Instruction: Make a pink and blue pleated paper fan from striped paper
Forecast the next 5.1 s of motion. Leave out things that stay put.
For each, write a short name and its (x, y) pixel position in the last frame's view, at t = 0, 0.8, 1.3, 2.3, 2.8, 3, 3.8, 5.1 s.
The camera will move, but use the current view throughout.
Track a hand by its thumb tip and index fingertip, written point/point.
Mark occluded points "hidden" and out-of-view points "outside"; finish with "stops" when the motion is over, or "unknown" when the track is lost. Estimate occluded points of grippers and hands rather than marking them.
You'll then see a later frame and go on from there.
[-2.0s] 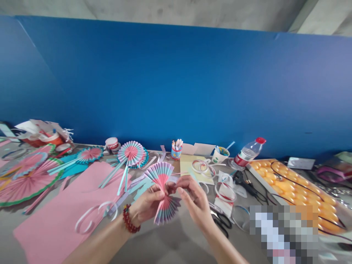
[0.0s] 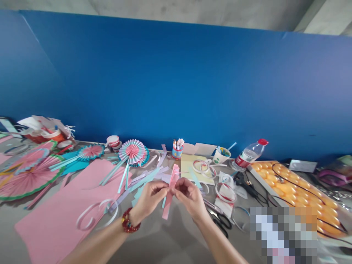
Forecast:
pink and blue pleated paper fan: (171, 191) (172, 191) (172, 189) (173, 195) (173, 195) (173, 195) (171, 198) (171, 200)

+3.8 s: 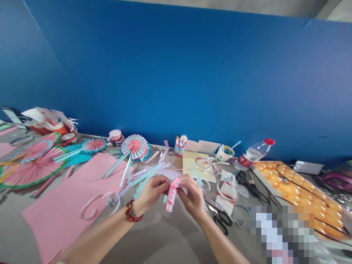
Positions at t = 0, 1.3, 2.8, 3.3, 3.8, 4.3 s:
pink and blue pleated paper fan: (173, 194) (173, 195) (170, 198) (170, 196) (171, 186) (176, 188)

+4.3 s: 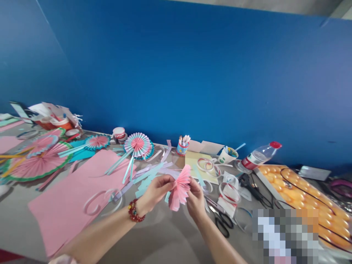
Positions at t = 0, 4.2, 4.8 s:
pink and blue pleated paper fan: (179, 188) (177, 195) (178, 194)
right hand: (182, 185)/(181, 185) (187, 195)/(187, 199) (186, 194)/(186, 197)

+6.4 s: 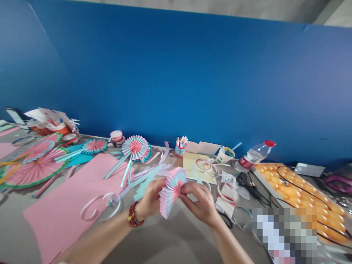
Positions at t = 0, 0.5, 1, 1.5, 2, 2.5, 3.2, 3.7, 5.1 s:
pink and blue pleated paper fan: (172, 191) (174, 188) (176, 188) (175, 187) (176, 187) (176, 184) (179, 192) (178, 188) (183, 187)
left hand: (174, 195)/(175, 194) (174, 190)/(175, 189) (171, 191)/(174, 191) (172, 188)/(173, 190) (174, 188)/(173, 190) (174, 188)/(172, 189) (177, 194)/(178, 192) (176, 189)/(178, 189) (180, 197)/(183, 186)
right hand: (180, 194)/(182, 195) (182, 191)/(181, 193) (181, 192)/(180, 193) (180, 190)/(178, 192) (180, 190)/(179, 192) (180, 189)/(179, 192) (184, 195)/(183, 196) (185, 197)/(182, 196) (188, 190)/(186, 195)

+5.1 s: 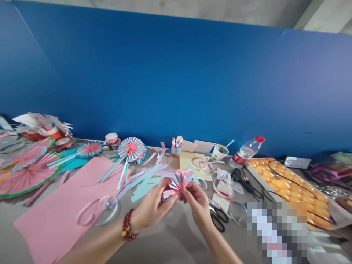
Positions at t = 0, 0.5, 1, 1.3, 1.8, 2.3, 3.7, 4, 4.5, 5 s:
pink and blue pleated paper fan: (178, 185) (178, 185) (179, 193) (177, 198) (175, 202) (174, 201) (179, 199) (179, 201) (171, 190) (169, 187)
black-handled scissors: (217, 214) (217, 214) (217, 214) (217, 214) (217, 214) (217, 214) (217, 214) (217, 214) (217, 214) (206, 205)
left hand: (175, 194)/(179, 184) (176, 194)/(176, 189) (172, 186)/(176, 190) (176, 195)/(179, 193) (179, 197)/(178, 196) (179, 200)/(180, 200) (178, 193)/(175, 199) (179, 195)/(177, 201) (174, 188)/(172, 194) unknown
right hand: (183, 188)/(182, 193) (179, 192)/(180, 192) (182, 191)/(181, 194) (181, 195)/(179, 197) (181, 195)/(181, 206) (184, 194)/(179, 197) (182, 198)/(181, 200) (183, 201)/(182, 204) (200, 195)/(199, 197) (201, 206)/(197, 206)

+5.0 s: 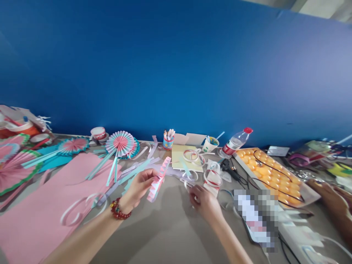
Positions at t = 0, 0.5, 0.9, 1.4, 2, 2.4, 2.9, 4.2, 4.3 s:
pink and blue pleated paper fan: (160, 180) (159, 177) (157, 177) (153, 174) (157, 175) (154, 177) (150, 183) (157, 185) (158, 187)
black-handled scissors: (196, 195) (200, 195) (197, 198) (206, 208) stops
short strip of white tape: (187, 186) (181, 187) (175, 188) (168, 189) hidden hidden hidden hidden hidden
right hand: (192, 196)/(188, 196) (198, 189)/(196, 187) (206, 201)/(199, 201) (178, 197)/(174, 192) (178, 205)/(178, 206) (176, 194)/(175, 196) (177, 195)/(175, 198) (160, 180)/(148, 186) (161, 179)/(152, 183)

